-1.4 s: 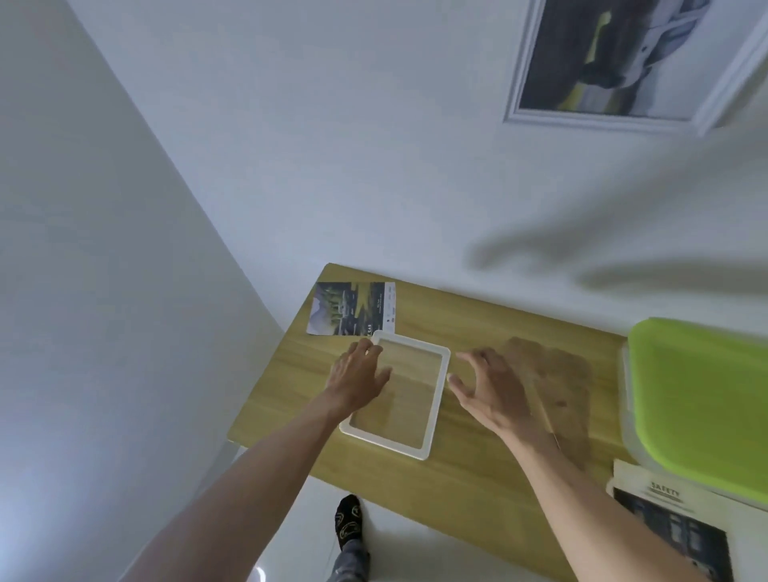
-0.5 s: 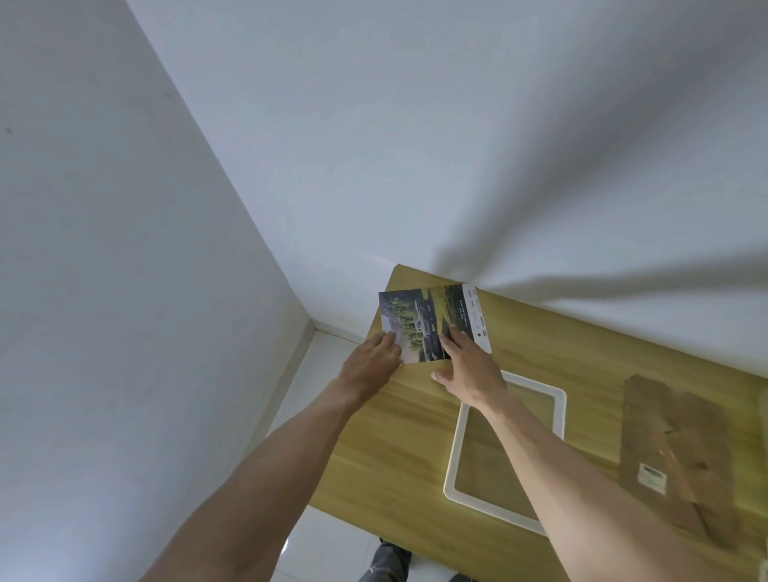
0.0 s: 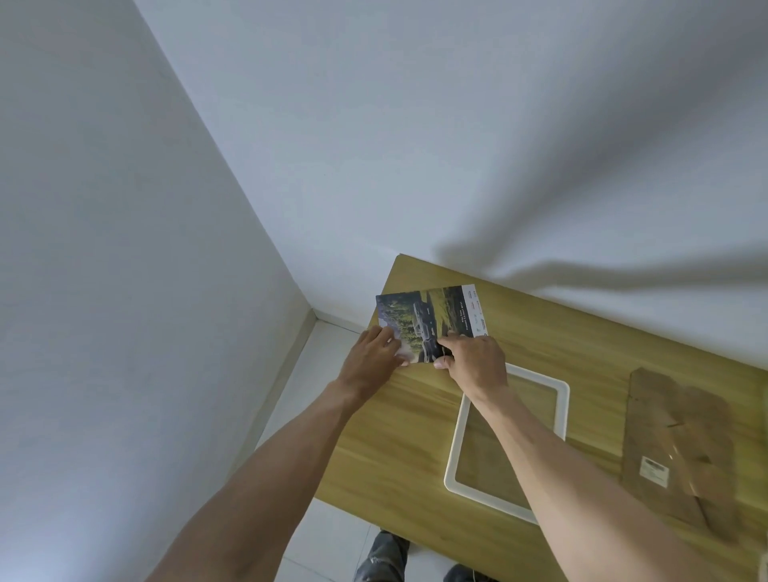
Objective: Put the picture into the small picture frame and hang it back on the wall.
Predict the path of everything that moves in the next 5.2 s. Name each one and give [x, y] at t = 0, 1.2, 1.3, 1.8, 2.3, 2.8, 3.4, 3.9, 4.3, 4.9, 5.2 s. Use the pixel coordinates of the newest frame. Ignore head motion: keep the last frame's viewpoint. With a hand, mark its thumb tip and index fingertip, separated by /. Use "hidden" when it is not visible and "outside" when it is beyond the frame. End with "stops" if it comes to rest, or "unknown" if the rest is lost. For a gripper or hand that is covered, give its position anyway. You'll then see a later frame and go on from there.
car picture print: [432, 323] [592, 408] [595, 426] [517, 444] [507, 437] [506, 438] [501, 431] [501, 431] [501, 431] hidden hidden
brown frame backing board: [679, 449] [679, 449] [679, 449] [679, 449] [679, 449] [679, 449] [679, 449] [668, 450] [617, 426] [513, 431] [510, 433]
left hand: [398, 369]/[392, 356] [541, 403]/[524, 361] [540, 421]/[534, 374] [481, 431]/[484, 398] [473, 427]/[467, 401] [476, 425]/[471, 388] [625, 441]/[611, 403] [656, 459]/[627, 431] [584, 433]/[583, 401] [476, 450]/[473, 408] [458, 457]/[468, 414]
right hand: [435, 357]/[439, 338] [645, 402]/[653, 396] [646, 416]/[654, 412] [565, 453]/[570, 434] [553, 446]/[559, 416] [555, 446]/[563, 415] [696, 485]/[713, 466] [727, 489]/[739, 475] [668, 489]/[677, 453] [557, 495]/[571, 461] [556, 498]/[568, 465]

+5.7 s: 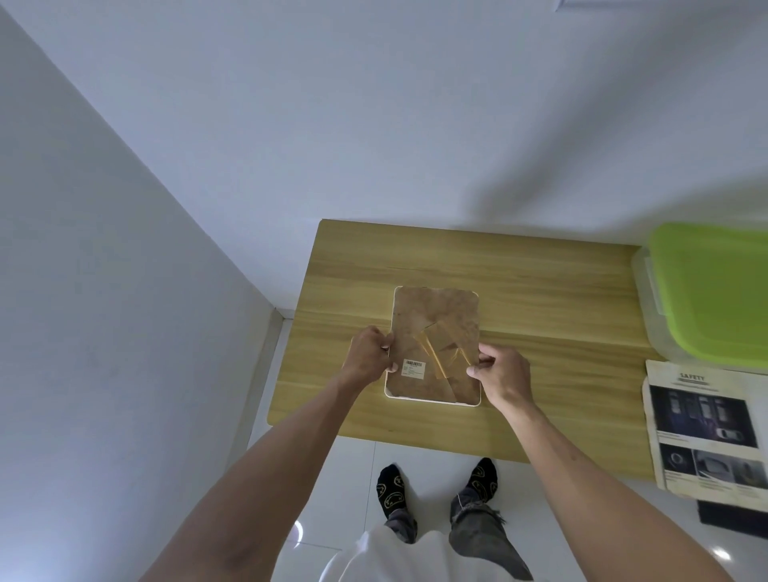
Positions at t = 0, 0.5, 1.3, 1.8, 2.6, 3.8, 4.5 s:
small white picture frame: [433, 347] [433, 347] [433, 347] [440, 343] [655, 245] outside outside
left hand: [395, 366]/[388, 355] [393, 369]/[397, 302] [395, 367]/[413, 291] [415, 347]/[418, 307] [635, 322]/[682, 272] unknown
right hand: [475, 381]/[490, 379] [468, 370]/[479, 317] [467, 370]/[457, 299] [464, 358]/[465, 335] [686, 246]/[690, 228] unknown

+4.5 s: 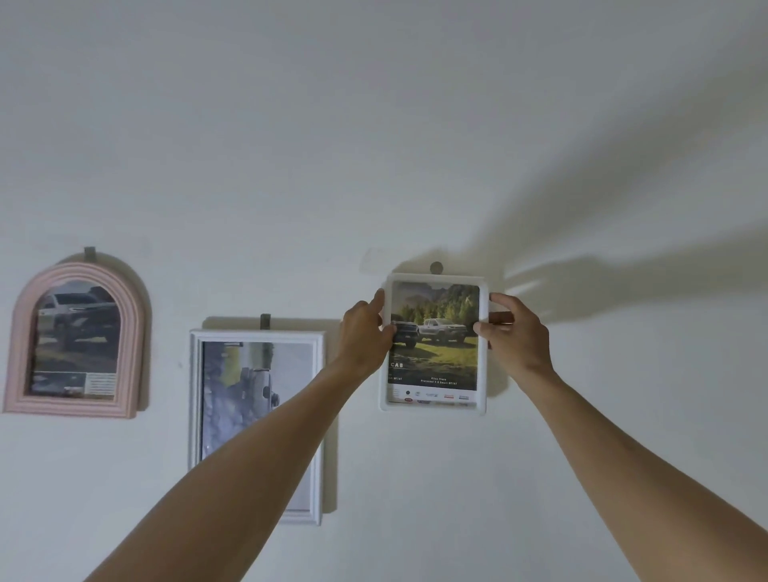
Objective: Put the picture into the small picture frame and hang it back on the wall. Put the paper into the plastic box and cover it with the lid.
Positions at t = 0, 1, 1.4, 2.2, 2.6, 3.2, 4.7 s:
small white picture frame: [434, 342] [436, 342] [432, 366] stops
left hand: [391, 323]/[386, 295] [399, 328]/[385, 301] [390, 384]/[371, 356] outside outside outside outside
right hand: [476, 323]/[487, 297] [483, 328]/[498, 306] [500, 379]/[512, 361] outside outside outside outside

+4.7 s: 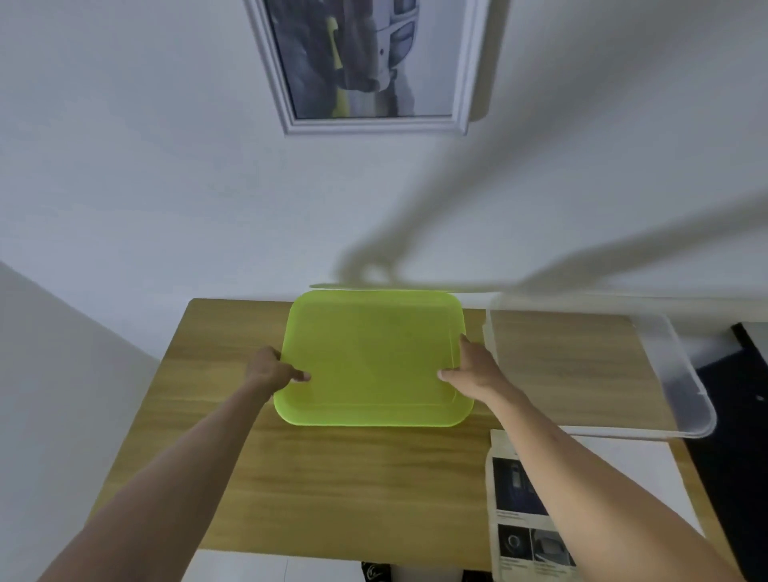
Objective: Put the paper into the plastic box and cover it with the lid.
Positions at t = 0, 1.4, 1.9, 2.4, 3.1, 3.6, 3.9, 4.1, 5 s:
safety brochure paper with white sheet: [588, 498] [588, 498] [600, 515] [611, 522] [618, 538] [662, 468] [652, 389] [625, 364] [586, 375]
left hand: [312, 381]/[287, 367] [520, 485]/[475, 470] [539, 513]/[488, 492] [555, 525]/[518, 500] [521, 556]/[504, 494] [547, 474]/[533, 416] [556, 397]/[546, 353] [539, 372]/[539, 335] [549, 403]/[534, 368]
right hand: [439, 371]/[464, 334] [648, 480]/[646, 485] [662, 514]/[692, 499] [674, 527]/[701, 500] [708, 559]/[704, 521] [767, 498]/outside [740, 410]/[743, 377] [695, 376]/[698, 349] [604, 389]/[596, 356]

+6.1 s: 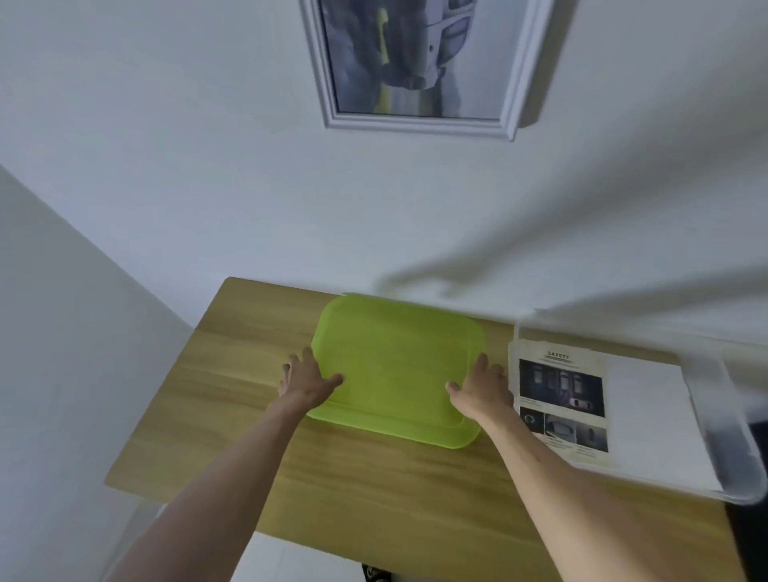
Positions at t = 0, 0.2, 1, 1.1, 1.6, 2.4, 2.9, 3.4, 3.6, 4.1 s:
green plastic lid: [395, 370] [394, 368] [450, 362] [484, 368] [631, 402] [612, 398] [610, 402] stops
left hand: [343, 375]/[306, 351] [339, 378]/[305, 356] [379, 367]/[347, 338] [410, 373]/[381, 345] [568, 404]/[525, 370] [557, 404]/[519, 389] [539, 409]/[510, 390] [581, 371]/[544, 322] [579, 370]/[540, 330] [573, 367]/[539, 328]
right hand: [450, 381]/[488, 354] [445, 385]/[490, 365] [509, 392]/[562, 365] [544, 400]/[595, 374] [712, 440]/[740, 423] [698, 427]/[723, 418] [711, 437]/[727, 412] [677, 379]/[694, 347] [670, 380]/[681, 352] [667, 374]/[679, 346]

